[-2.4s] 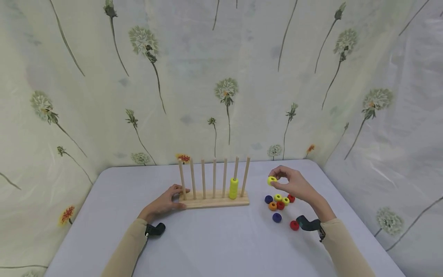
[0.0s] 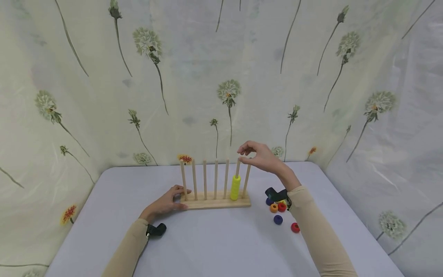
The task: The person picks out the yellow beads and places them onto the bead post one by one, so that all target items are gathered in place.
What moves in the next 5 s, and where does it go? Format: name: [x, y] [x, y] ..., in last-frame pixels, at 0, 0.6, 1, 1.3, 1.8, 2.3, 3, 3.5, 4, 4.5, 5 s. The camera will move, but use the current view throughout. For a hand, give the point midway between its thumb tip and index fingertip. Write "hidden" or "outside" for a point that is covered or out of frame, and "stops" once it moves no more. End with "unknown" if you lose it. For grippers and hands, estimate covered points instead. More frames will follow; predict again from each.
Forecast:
yellow bead: [287, 203] [287, 203] [287, 203] [287, 203] [287, 203] [287, 202] [287, 202] [287, 197] [277, 178] [258, 157] [242, 154]
right hand: [247, 156] [274, 158] [292, 178] [299, 193] [297, 203] [293, 200] [292, 200] [293, 195] [283, 177] [265, 157] [250, 154]

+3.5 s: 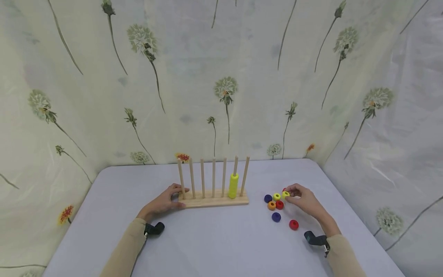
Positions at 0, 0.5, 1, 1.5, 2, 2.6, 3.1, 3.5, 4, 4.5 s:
yellow bead: [285, 195] [275, 176] [255, 155] [240, 152] [238, 154] [235, 173] stops
right hand: [291, 192] [281, 175] [262, 155] [248, 152] [245, 154] [245, 154] [261, 157] [280, 175] [286, 191] [284, 193]

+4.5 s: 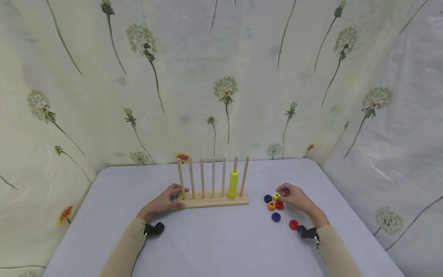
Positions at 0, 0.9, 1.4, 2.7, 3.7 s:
yellow bead: [276, 196] [277, 194] [278, 179] [241, 152] [235, 168]
right hand: [284, 193] [283, 192] [284, 177] [248, 152] unknown

